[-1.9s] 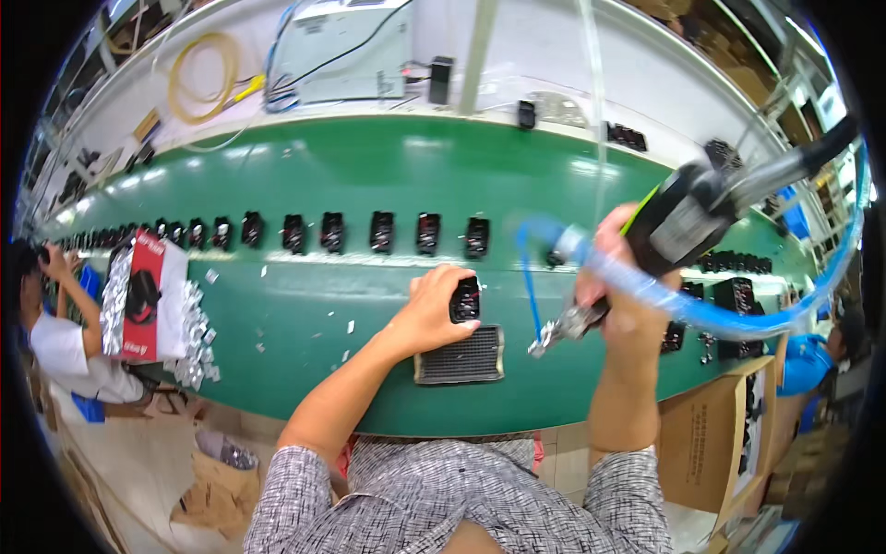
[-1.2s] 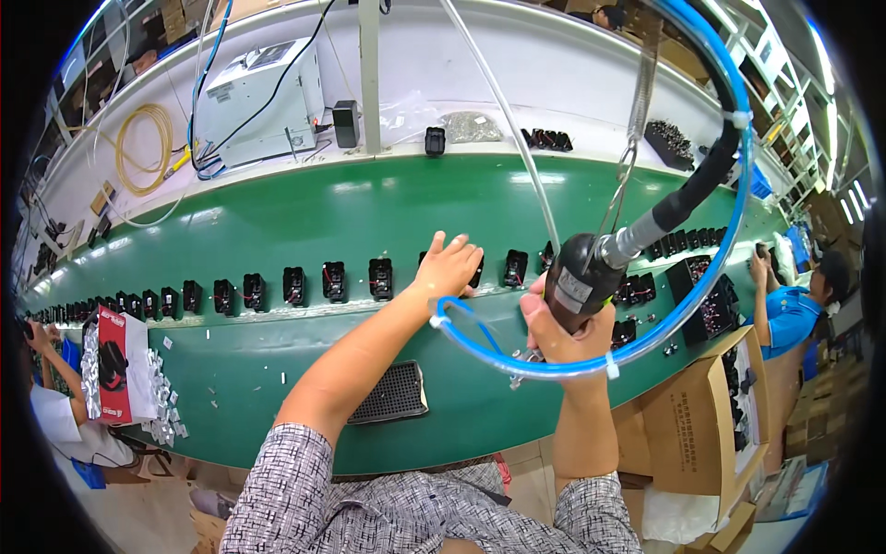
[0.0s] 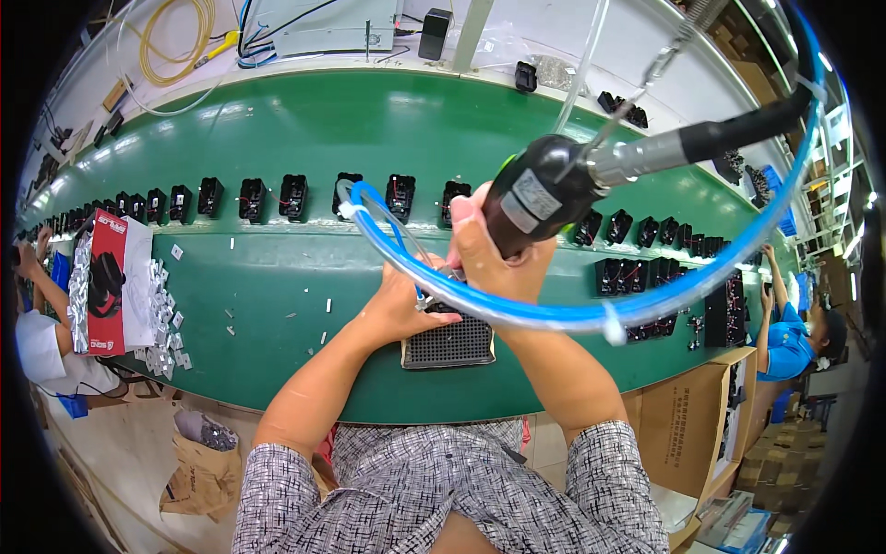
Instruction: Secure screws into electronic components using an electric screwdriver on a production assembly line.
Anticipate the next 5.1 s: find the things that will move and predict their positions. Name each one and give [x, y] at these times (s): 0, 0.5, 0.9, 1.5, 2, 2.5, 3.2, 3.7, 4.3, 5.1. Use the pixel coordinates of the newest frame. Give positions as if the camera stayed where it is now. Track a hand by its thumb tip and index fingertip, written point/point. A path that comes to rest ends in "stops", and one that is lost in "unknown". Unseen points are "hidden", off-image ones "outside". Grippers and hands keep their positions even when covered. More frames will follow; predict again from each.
black electric screwdriver: [533, 202] [583, 197] [549, 215] [745, 162] [788, 287] [543, 191] hidden hidden hidden hidden
black plastic component housing: [438, 295] [442, 291] [440, 295] [441, 288] [527, 222] hidden hidden hidden hidden hidden
small silver metal plate: hidden hidden hidden hidden hidden hidden [125, 358] [136, 340] [132, 343] [158, 213]
left hand: [456, 319]/[453, 261] [454, 320]/[452, 268] [456, 322]/[454, 272] [452, 320]/[450, 271] [530, 230]/[544, 194] [294, 352]/[297, 332] [186, 350]/[171, 345] stops
right hand: [458, 214]/[468, 203] [495, 198]/[508, 183] [485, 214]/[500, 202] [619, 165]/[619, 143] [637, 276]/[645, 259] [540, 176]/[546, 141] [204, 317]/[193, 308] [213, 304]/[204, 296] [213, 291]/[205, 289] [216, 180]/[219, 180]

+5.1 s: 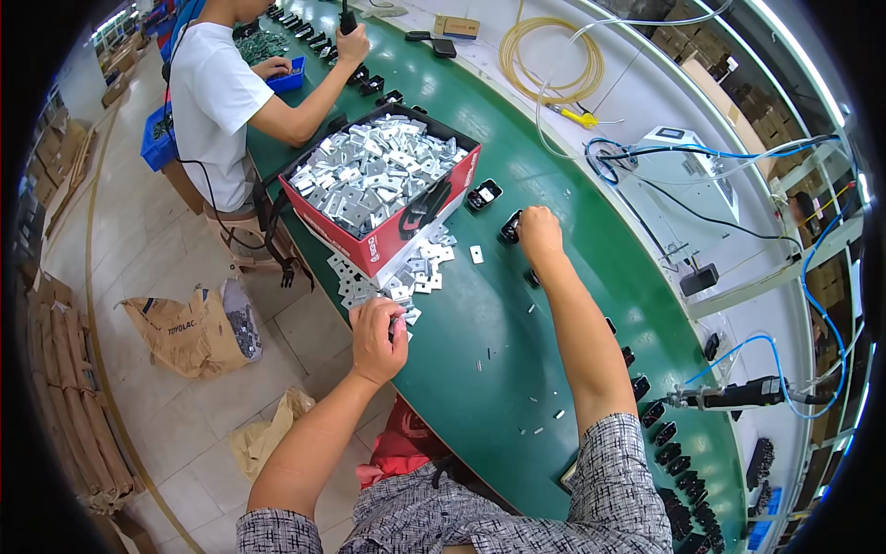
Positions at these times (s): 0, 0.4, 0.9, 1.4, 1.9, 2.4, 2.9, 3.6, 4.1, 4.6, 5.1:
small silver metal plate: hidden hidden [461, 260] [464, 303] [510, 279] [538, 254] stops
small silver metal plate: hidden hidden hidden hidden hidden hidden [409, 303] [448, 318] [454, 323] [556, 272] [555, 275]
right hand: [527, 228]/[528, 229] [452, 240]/[447, 233] [466, 260]/[463, 256] [477, 304]/[474, 299] [512, 291]/[513, 286] [545, 258]/[547, 259] [421, 308]/[408, 294] [474, 306]/[476, 294] [468, 329]/[462, 321] [562, 280]/[563, 277] [455, 294]/[457, 286]

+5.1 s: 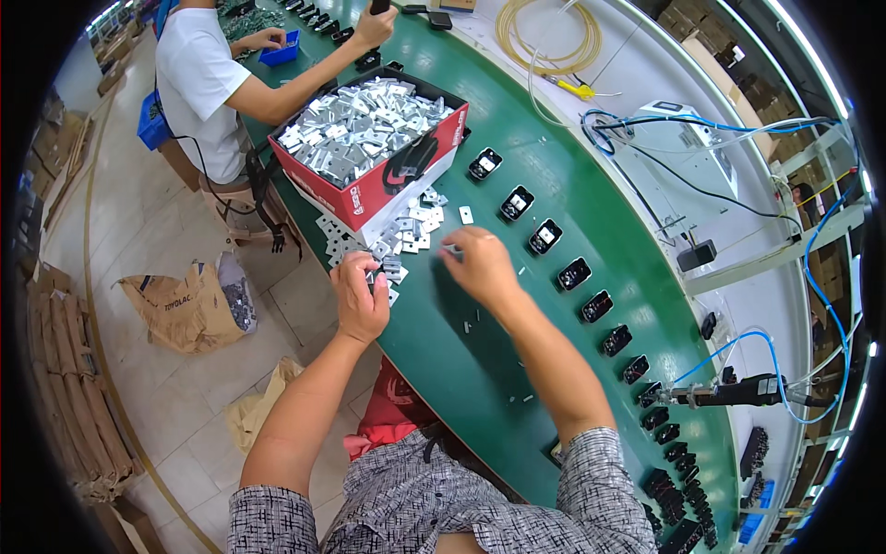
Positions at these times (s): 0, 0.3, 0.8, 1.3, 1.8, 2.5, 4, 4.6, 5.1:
small silver metal plate: hidden hidden [421, 275] [455, 288] [570, 263] [564, 250] stops
small silver metal plate: hidden hidden hidden hidden hidden [430, 243] [582, 283] [583, 275] [583, 275]
small silver metal plate: hidden hidden hidden hidden hidden hidden hidden [395, 262] [416, 288]
right hand: [446, 256]/[448, 248] [415, 255]/[417, 249] [431, 278]/[429, 270] [467, 290]/[463, 282] [574, 272]/[576, 272] [429, 251]/[437, 244] [582, 287]/[585, 290] [400, 276]/[402, 263] [435, 293]/[426, 284]

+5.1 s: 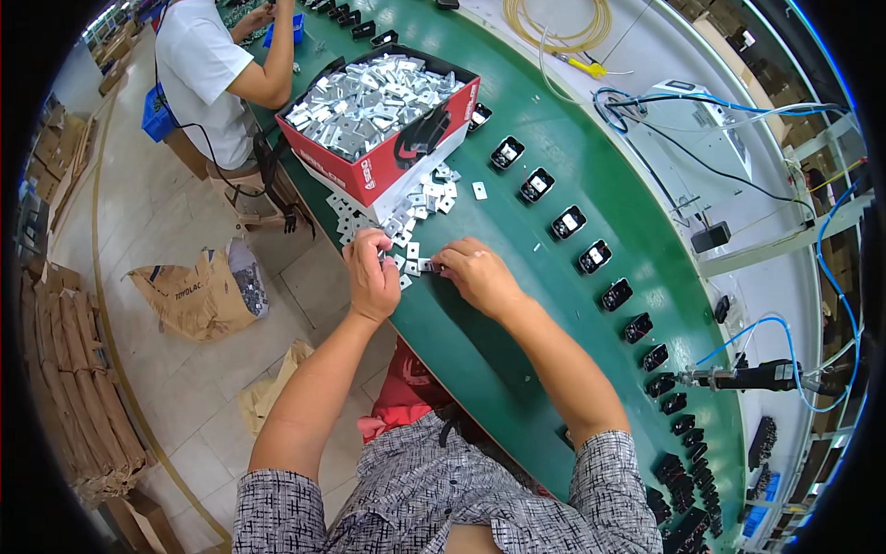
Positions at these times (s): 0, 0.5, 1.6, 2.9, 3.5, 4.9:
small silver metal plate: [429, 266] [451, 261] [615, 286] [621, 271] stops
small silver metal plate: hidden hidden hidden [606, 279] [631, 308] [634, 298]
right hand: [448, 270]/[439, 262] [466, 273]/[466, 266] [614, 296]/[616, 297] [587, 298]/[589, 287] [629, 316]/[630, 319] [420, 283]/[421, 277]

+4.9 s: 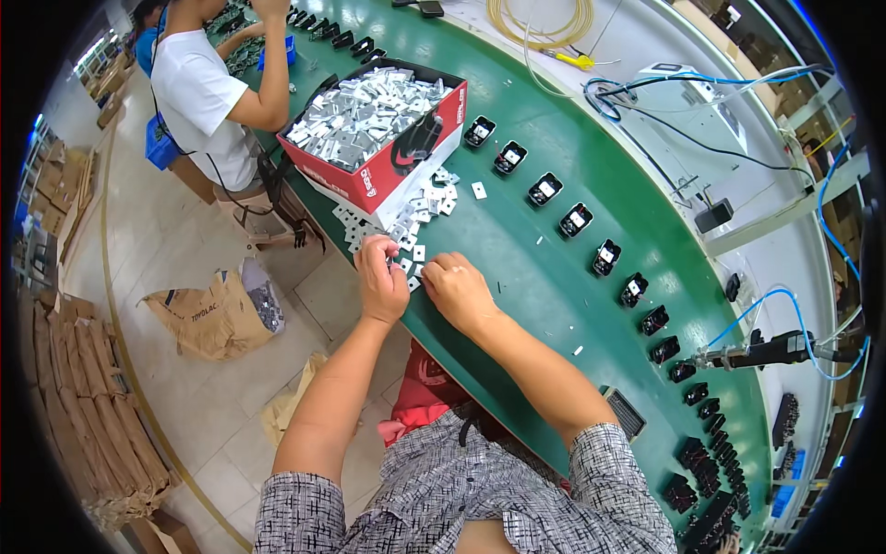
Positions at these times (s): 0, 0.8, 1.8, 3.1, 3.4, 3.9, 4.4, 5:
small silver metal plate: [419, 277] [664, 288] [655, 310] [653, 300] stops
small silver metal plate: hidden hidden hidden [442, 293] [590, 280] [653, 331] [651, 324] [667, 327]
left hand: [396, 267]/[396, 248] [386, 265]/[390, 245] [389, 266]/[392, 248] [394, 269]/[397, 242] [374, 271]/[380, 245] [373, 272]/[379, 246] [374, 267]/[379, 239] [589, 322]/[617, 302]
right hand: [430, 283]/[430, 277] [655, 298]/[657, 296] [654, 315]/[654, 313] [447, 304]/[445, 300] [583, 307]/[587, 299] [652, 340]/[652, 341] [650, 331]/[651, 332] [588, 461]/[598, 451]

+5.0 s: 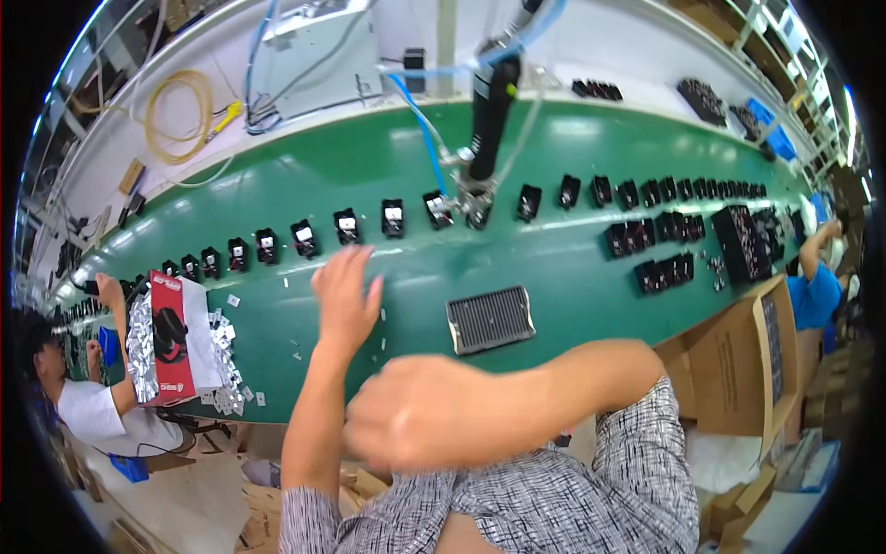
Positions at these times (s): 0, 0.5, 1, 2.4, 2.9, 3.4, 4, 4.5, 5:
black electric screwdriver: [491, 108] [491, 108] [491, 108] [513, 128] [499, 162] [498, 170] [519, 152] [527, 149] [520, 168]
black plastic component housing: [439, 211] [435, 212] [456, 278] [471, 277] [469, 284] stops
small silver metal plate: [439, 206] [446, 238] [455, 273] [472, 274] hidden hidden hidden hidden hidden
left hand: [373, 286]/[367, 253] [427, 233]/[412, 204] [465, 293]/[443, 249] [489, 302]/[463, 258] [488, 299]/[465, 264] [488, 298]/[465, 270] [487, 301]/[464, 261] stops
right hand: [386, 429]/[377, 419] [520, 468]/[544, 469] [629, 409]/[649, 409] [465, 150]/[469, 139] [451, 191]/[459, 182] [450, 197]/[456, 191] [466, 181]/[472, 177] [469, 179]/[475, 176] [472, 196]/[475, 193]

